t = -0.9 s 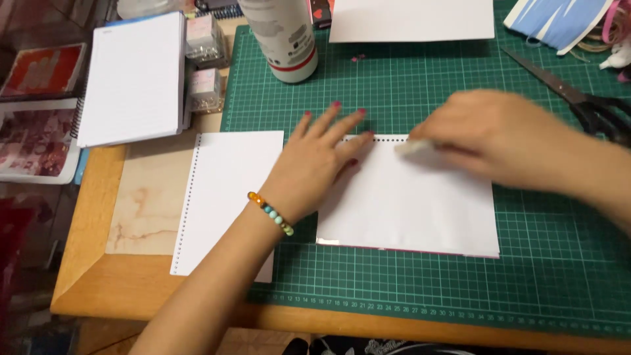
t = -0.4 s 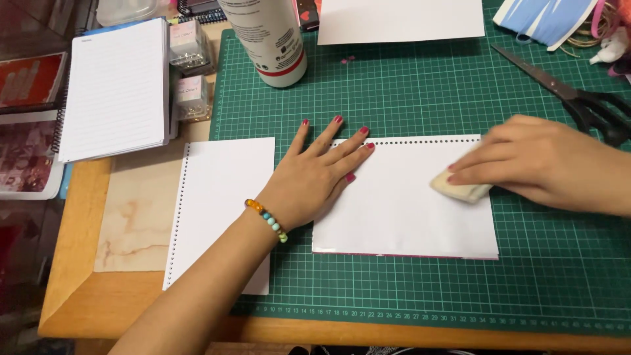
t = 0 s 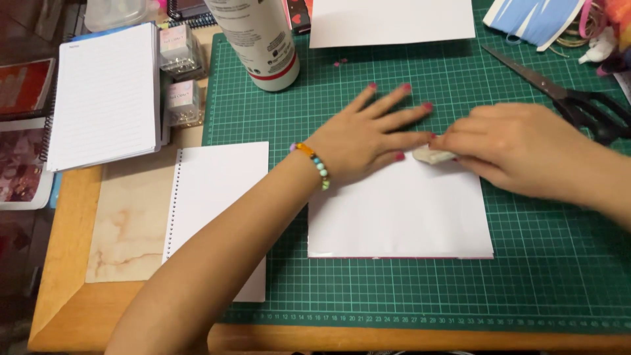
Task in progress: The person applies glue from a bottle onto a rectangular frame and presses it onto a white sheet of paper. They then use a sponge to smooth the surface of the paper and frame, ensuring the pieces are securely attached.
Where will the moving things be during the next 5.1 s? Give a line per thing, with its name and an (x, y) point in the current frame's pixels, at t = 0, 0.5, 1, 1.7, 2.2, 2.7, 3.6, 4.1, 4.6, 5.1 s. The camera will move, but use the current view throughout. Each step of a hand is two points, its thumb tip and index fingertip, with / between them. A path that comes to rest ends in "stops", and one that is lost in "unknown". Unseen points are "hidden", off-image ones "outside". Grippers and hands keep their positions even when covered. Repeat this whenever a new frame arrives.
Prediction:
flat beige sponge: (437, 155) (436, 222) (418, 222) (435, 128) (383, 206) (365, 165) (366, 166) (342, 165) (339, 164) (321, 170)
left hand: (405, 158)/(432, 135) (408, 157)/(439, 141) (408, 156)/(439, 141) (475, 280)/(484, 230) (485, 274)/(486, 233) (483, 263)/(482, 221) (433, 215)/(438, 208) (430, 211)/(436, 212) (434, 210)/(442, 196) (435, 205)/(442, 188)
right hand: (457, 164)/(439, 149) (473, 229)/(438, 216) (457, 230)/(423, 223) (433, 133)/(430, 123) (398, 207)/(386, 203) (386, 162)/(374, 166) (383, 173)/(379, 166) (362, 167)/(366, 168) (359, 168)/(356, 167) (343, 174)/(331, 173)

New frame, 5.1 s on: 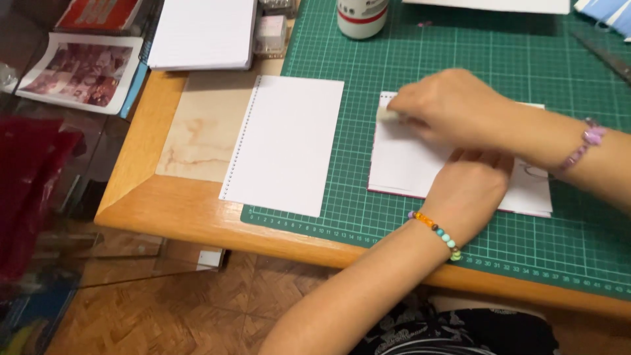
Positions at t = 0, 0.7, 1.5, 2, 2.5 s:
flat beige sponge: (391, 115) (489, 45) (408, 98) (406, 91) (417, 116)
left hand: (494, 168)/(504, 153) (490, 177)/(510, 143) (499, 172)/(511, 146) (497, 171)/(515, 142) (408, 90)/(425, 54)
right hand: (413, 122)/(401, 119) outside/(457, 15) (426, 106)/(416, 93) (422, 110)/(412, 100) (434, 118)/(414, 113)

